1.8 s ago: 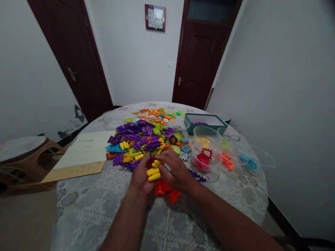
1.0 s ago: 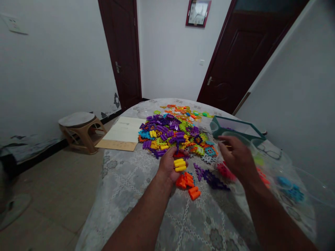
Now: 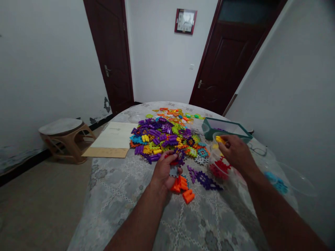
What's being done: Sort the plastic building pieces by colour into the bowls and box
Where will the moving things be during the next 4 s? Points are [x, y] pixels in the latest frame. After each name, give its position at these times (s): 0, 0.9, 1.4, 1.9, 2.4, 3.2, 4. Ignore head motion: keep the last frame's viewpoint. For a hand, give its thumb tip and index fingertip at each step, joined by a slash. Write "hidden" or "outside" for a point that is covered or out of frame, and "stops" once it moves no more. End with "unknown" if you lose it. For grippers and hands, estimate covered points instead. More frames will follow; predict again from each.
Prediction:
dark purple square frame: [180, 158] [192, 152] [230, 143] [231, 150] [238, 148] [233, 137] hidden
red gear piece: [169, 155] [178, 161] [178, 160] [181, 156] [185, 151] [185, 152] [190, 156]
left hand: [178, 156]/[172, 152] [180, 152]/[178, 153] [173, 154]/[178, 152] [178, 148]/[180, 154] [183, 155]/[179, 153] [183, 157]/[178, 153] [189, 159]/[187, 157]
right hand: [219, 143]/[219, 139] [196, 153]/[193, 148] [236, 143]/[233, 139] [238, 149]/[234, 146] [246, 148]/[241, 146] [239, 137]/[236, 135] [199, 156]/[195, 151]

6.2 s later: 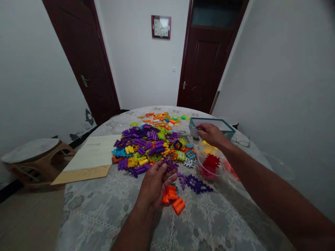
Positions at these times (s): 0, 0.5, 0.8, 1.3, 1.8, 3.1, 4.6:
purple gear piece: [170, 166] [170, 165] [177, 172] [204, 161] [219, 120] hidden hidden
dark purple toothed piece: [205, 188] [205, 188] [205, 188] [205, 188] [205, 188] [185, 189] [173, 189]
dark purple lattice piece: [193, 183] [193, 183] [193, 183] [193, 183] [193, 183] [175, 186] [168, 191]
light blue lattice piece: [176, 188] [176, 188] [176, 188] [176, 188] [176, 188] hidden [147, 191]
orange tube piece: [172, 192] [172, 192] [172, 192] [172, 192] [172, 192] [164, 192] [141, 177]
orange tube piece: [179, 206] [179, 206] [179, 206] [179, 206] [179, 206] hidden [146, 200]
left hand: [167, 165]/[165, 163] [170, 165]/[167, 163] [177, 169]/[175, 168] [172, 164]/[170, 167] [168, 163]/[168, 166] [165, 196]/[171, 179] [151, 172]/[151, 169]
right hand: [200, 132]/[196, 129] [177, 153]/[174, 153] [180, 175]/[176, 172] [209, 165]/[203, 161] [222, 126]/[219, 121] [191, 195]/[182, 186] [175, 195]/[172, 184]

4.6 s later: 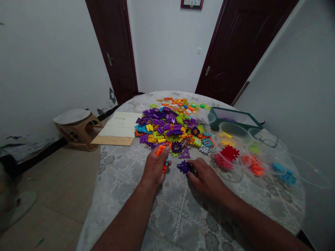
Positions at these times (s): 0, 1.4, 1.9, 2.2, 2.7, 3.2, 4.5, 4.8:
dark purple toothed piece: [187, 167] [189, 157] [218, 135] [226, 113] hidden hidden hidden hidden
dark purple lattice piece: [183, 167] [183, 157] [185, 157] [184, 155] [186, 157] [216, 132] hidden hidden
light blue lattice piece: [167, 162] hidden [178, 150] [177, 150] [179, 156] [180, 157] [251, 146] [301, 159]
orange tube piece: [161, 150] [172, 150] [172, 149] [171, 148] [173, 150] [175, 151] [190, 160] [189, 160]
orange tube piece: hidden hidden hidden hidden hidden [173, 163] [179, 165] [181, 163]
orange tube piece: [164, 169] [175, 167] [174, 166] [173, 166] [175, 169] [174, 169] [177, 172] [179, 173]
left hand: [171, 148]/[170, 146] [182, 149]/[181, 147] [183, 150]/[179, 146] [182, 149]/[178, 145] [184, 150]/[182, 147] [175, 148]/[181, 148] [187, 155]/[188, 153] [189, 157]/[190, 154]
right hand: [190, 172]/[186, 162] [187, 164]/[188, 153] [220, 138]/[212, 132] [236, 112]/[235, 103] [188, 158]/[183, 149] [218, 129]/[214, 128] [254, 152]/[249, 148] [304, 162]/[302, 158]

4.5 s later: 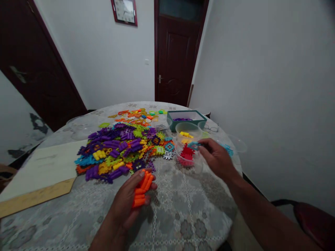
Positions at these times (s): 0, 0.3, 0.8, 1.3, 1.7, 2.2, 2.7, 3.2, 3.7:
light blue lattice piece: [194, 144] [229, 139] [217, 151] hidden hidden hidden hidden hidden hidden
orange tube piece: [147, 181] [144, 183] [148, 187] [166, 174] [210, 143] [203, 150] hidden hidden hidden
orange tube piece: [140, 190] [142, 187] [143, 183] [149, 185] [148, 182] [157, 192] [203, 150] [206, 151] [206, 151]
orange tube piece: [139, 201] [140, 202] [140, 203] [143, 204] [141, 204] [144, 211] [142, 194] [147, 185] [164, 189]
left hand: [146, 175]/[148, 171] [147, 178]/[149, 171] [151, 177]/[152, 172] [150, 173]/[153, 177] [145, 175]/[153, 176] [158, 184]/[162, 174] [144, 182]/[151, 171] [150, 191]/[151, 171] [161, 192]/[161, 176]
right hand: [199, 148]/[196, 145] [231, 140]/[230, 137] [169, 181]/[163, 170] [171, 174]/[170, 172] [210, 144]/[210, 140] [163, 193]/[154, 183] [205, 151]/[203, 146] [207, 152]/[204, 147] [168, 189]/[163, 182]

